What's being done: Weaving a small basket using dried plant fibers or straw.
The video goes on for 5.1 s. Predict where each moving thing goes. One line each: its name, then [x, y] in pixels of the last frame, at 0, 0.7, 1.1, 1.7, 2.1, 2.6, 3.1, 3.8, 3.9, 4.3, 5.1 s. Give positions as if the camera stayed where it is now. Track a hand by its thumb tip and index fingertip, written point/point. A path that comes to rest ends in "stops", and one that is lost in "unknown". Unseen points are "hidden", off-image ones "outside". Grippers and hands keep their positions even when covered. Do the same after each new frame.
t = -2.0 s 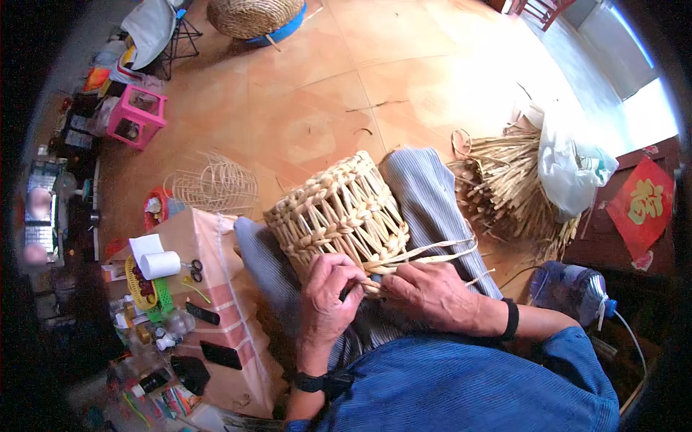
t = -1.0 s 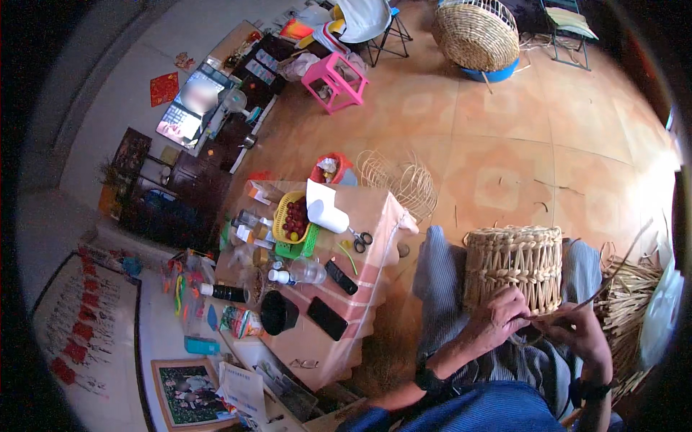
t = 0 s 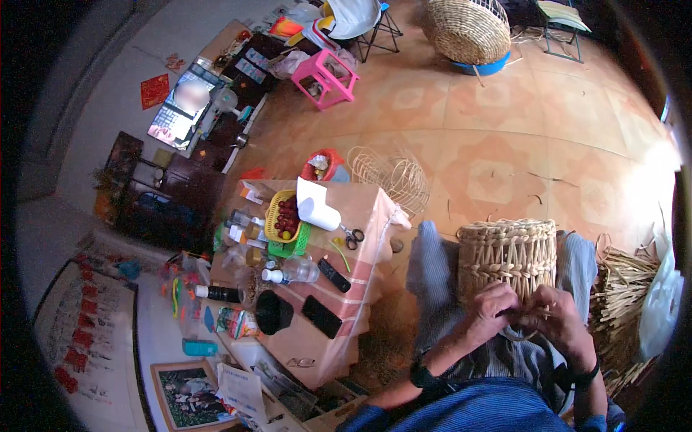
left hand: [509, 314]/[512, 305] [496, 309]/[500, 295] [500, 332]/[512, 306] [469, 356]/[481, 358] [485, 306]/[500, 299] [510, 318]/[508, 290] [513, 317]/[515, 292] [503, 309]/[506, 290] [501, 314]/[504, 295] [501, 323]/[511, 306] [518, 301]/[521, 289]
right hand: [521, 327]/[531, 312] [528, 296]/[528, 296] [515, 289]/[523, 284] [520, 303]/[523, 294] [518, 304]/[523, 296] [521, 316]/[521, 297] [520, 307]/[528, 301] [529, 306]/[535, 298] [530, 309]/[536, 299] [530, 303]/[535, 298] [528, 312]/[533, 292]

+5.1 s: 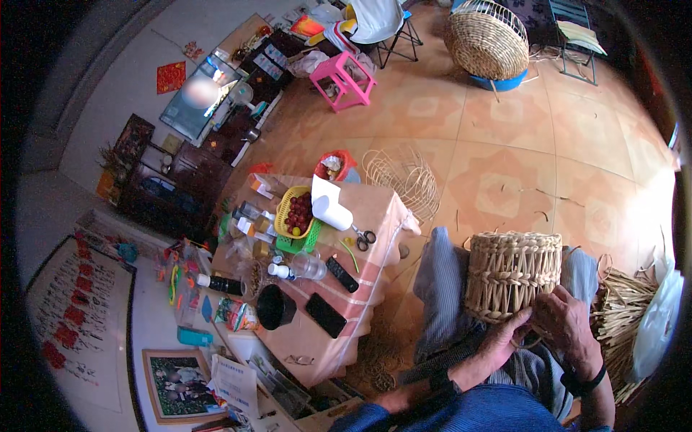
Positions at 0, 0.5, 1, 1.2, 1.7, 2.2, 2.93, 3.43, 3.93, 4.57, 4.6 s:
left hand: [526, 311]/[529, 300] [523, 313]/[528, 305] [520, 317]/[521, 304] [518, 321]/[520, 316] [517, 321]/[521, 316] [515, 325]/[519, 320] [516, 322]/[518, 309] [512, 323]/[515, 311] [518, 323]/[518, 312] [498, 326]/[507, 326] [485, 321]/[498, 322]
right hand: [536, 322]/[542, 303] [542, 312]/[545, 303] [536, 323]/[542, 316] [535, 329]/[539, 322] [530, 337]/[536, 331] [526, 341]/[531, 340] [552, 348]/[555, 346] [528, 328]/[543, 329] [539, 317]/[544, 314] [551, 328]/[552, 321] [550, 327]/[552, 323]

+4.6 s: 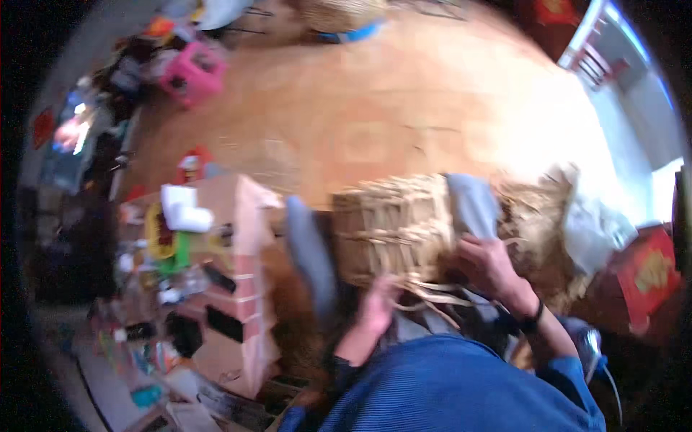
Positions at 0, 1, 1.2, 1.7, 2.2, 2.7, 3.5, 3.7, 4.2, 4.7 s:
small woven straw basket: [391, 231] [374, 232] [363, 232] [356, 236] [346, 239] [356, 248] [374, 234] [374, 234] [390, 229] [397, 230]
single dried straw strand: hidden [478, 220] [478, 220] [478, 220] [478, 220] [477, 223] [580, 201] [585, 191] [544, 239] [562, 240]
left hand: [382, 275]/[399, 270] [350, 285]/[349, 264] [337, 288]/[339, 268] [324, 295]/[337, 282] [306, 286]/[321, 277] [333, 298]/[334, 280] [352, 290]/[347, 263] [352, 291]/[348, 269] [376, 285]/[372, 260] [389, 277]/[386, 259]
right hand: [459, 263]/[459, 258] [507, 275]/[512, 270] [519, 249]/[521, 239] [524, 243]/[524, 244] [500, 254]/[500, 258] [459, 235]/[460, 232] [624, 214]/[621, 203] [625, 221]/[622, 209] [482, 270]/[479, 254] [488, 260]/[493, 246]

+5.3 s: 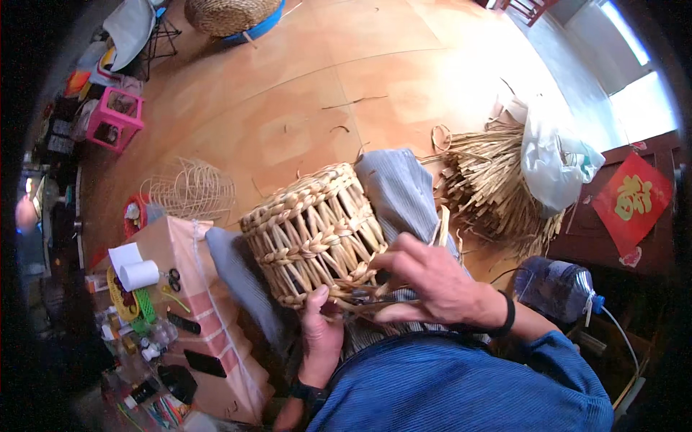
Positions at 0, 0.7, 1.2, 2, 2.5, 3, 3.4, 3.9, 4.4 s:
single dried straw strand: [443, 227] [425, 247] [430, 251] [434, 246] [430, 250] [434, 244] [438, 239] [432, 234] [421, 222]
left hand: [318, 288]/[321, 267] [327, 281]/[336, 270] [350, 266]/[363, 263] [346, 274]/[350, 264] [339, 270]/[348, 271] [347, 267]/[353, 255] [348, 269]/[350, 255] [346, 275]/[347, 255] [339, 282]/[326, 261]
right hand: [379, 314]/[378, 265] [346, 276]/[351, 264] [358, 270]/[358, 260] [362, 262]/[367, 255] [359, 268]/[360, 258] [364, 254]/[367, 253] [368, 259]/[371, 251] [375, 256]/[363, 247] [366, 281]/[357, 268]

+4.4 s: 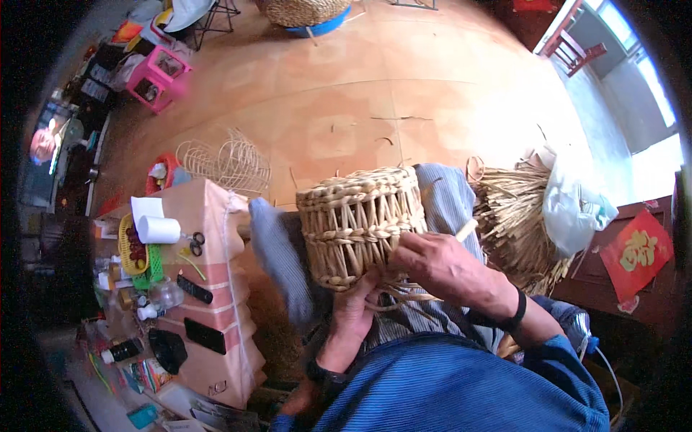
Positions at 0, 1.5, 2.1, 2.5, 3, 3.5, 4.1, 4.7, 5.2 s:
single dried straw strand: [465, 230] [463, 254] [466, 245] [470, 245] [475, 244] [466, 245] [468, 249] [470, 246] hidden
left hand: [373, 276]/[361, 256] [380, 286]/[366, 259] [376, 268]/[373, 250] [372, 265]/[388, 257] [366, 276]/[368, 247] [363, 298]/[364, 253] [363, 268]/[368, 246] [367, 263]/[369, 242] [378, 274]/[380, 257]
right hand: [406, 275]/[401, 261] [398, 291]/[408, 289] [405, 278]/[407, 272] [407, 269]/[408, 264] [402, 267]/[399, 251] [394, 267]/[393, 250] [397, 267]/[395, 254] [401, 259]/[393, 244] [405, 266]/[399, 260]

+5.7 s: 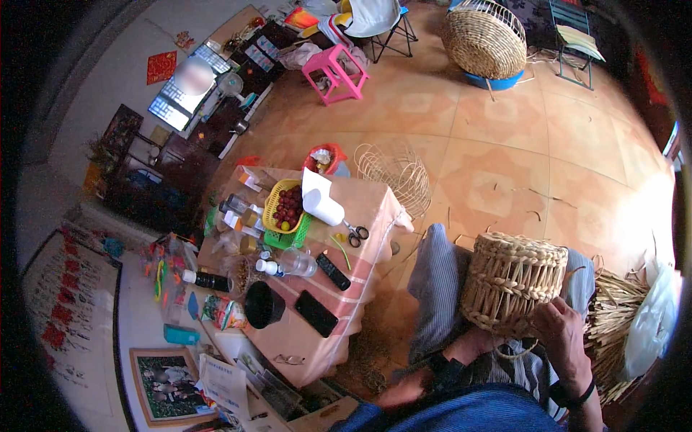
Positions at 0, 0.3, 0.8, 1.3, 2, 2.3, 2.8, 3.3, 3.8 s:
left hand: [503, 328]/[508, 316] [502, 328]/[508, 318] [501, 327]/[507, 320] [495, 327]/[501, 322] [492, 333]/[497, 331] [477, 338]/[476, 336] [473, 343]/[477, 317] [503, 319]/[497, 298] [502, 323]/[499, 301]
right hand: [535, 323]/[543, 318] [532, 323]/[538, 319] [535, 319]/[541, 320] [539, 321]/[547, 318] [541, 320]/[543, 310] [554, 311]/[559, 308] [547, 332]/[549, 328] [531, 321]/[542, 316] [531, 316]/[541, 316]

